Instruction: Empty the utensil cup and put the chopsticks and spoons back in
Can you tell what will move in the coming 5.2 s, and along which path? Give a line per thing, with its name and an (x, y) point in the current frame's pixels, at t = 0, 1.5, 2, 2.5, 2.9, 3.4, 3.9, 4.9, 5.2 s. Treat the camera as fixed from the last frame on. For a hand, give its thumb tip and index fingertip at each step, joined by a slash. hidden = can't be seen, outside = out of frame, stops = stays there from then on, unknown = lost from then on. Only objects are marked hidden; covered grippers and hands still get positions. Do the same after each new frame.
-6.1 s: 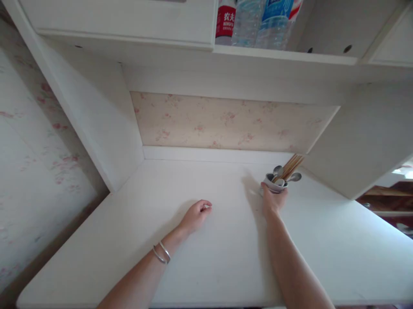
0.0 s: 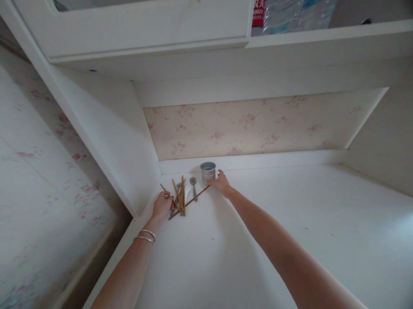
wooden chopstick: (167, 193) (174, 199) (174, 199) (174, 199) (174, 199) (174, 199) (172, 195) (155, 245) (154, 242)
darker wooden chopstick: (190, 202) (190, 202) (190, 202) (190, 202) (190, 202) (190, 202) (202, 195) (194, 241) (198, 235)
round metal spoon: (194, 187) (194, 187) (194, 187) (194, 187) (194, 187) (194, 187) (195, 185) (191, 218) (191, 217)
right hand: (207, 180)/(219, 170) (246, 219)/(243, 219) (246, 219)/(243, 220) (246, 219)/(243, 220) (246, 220)/(243, 220) (246, 220)/(243, 221) (246, 221)/(242, 222) (242, 219)/(239, 219) (218, 196)/(217, 183)

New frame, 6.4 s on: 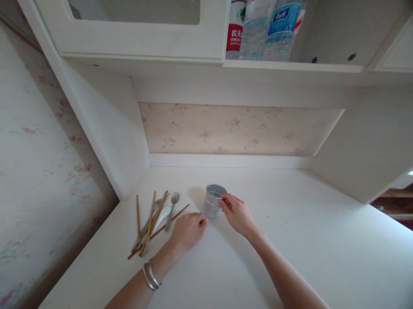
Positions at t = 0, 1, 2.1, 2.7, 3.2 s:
perforated metal utensil cup: (214, 201) (215, 204) (214, 203) (213, 207) (211, 209)
wooden chopstick: (152, 212) (152, 212) (154, 199) (200, 173) (210, 185)
left hand: (207, 219)/(203, 228) (209, 225)/(205, 235) (156, 204)/(152, 212) (204, 180)/(203, 176) (212, 195)/(212, 193)
right hand: (221, 200)/(218, 200) (227, 208)/(231, 198) (214, 218)/(223, 197) (209, 223)/(215, 205) (209, 226)/(212, 206)

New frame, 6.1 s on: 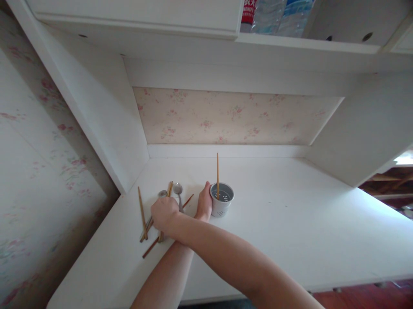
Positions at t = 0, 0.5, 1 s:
wooden chopstick: hidden (167, 200) (227, 166)

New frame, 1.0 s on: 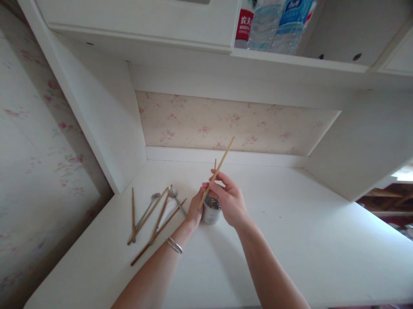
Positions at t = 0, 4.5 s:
wooden chopstick: (217, 172) (217, 184)
right hand: (212, 182)/(211, 172) (225, 190)/(220, 186)

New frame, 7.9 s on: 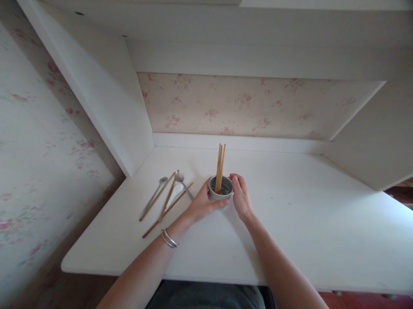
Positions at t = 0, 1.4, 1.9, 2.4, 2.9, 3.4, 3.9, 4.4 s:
wooden chopstick: (157, 197) (154, 198) (159, 184) (166, 167) (245, 157) (227, 170) stops
left hand: (229, 202)/(222, 178) (228, 207)/(222, 184) (228, 207)/(221, 183) (223, 204)/(222, 191) (229, 207)/(223, 185) (228, 207)/(222, 184) (229, 208)/(223, 182) (218, 208)/(216, 190)
right hand: (235, 177)/(230, 176) (158, 191)/(162, 192) unknown

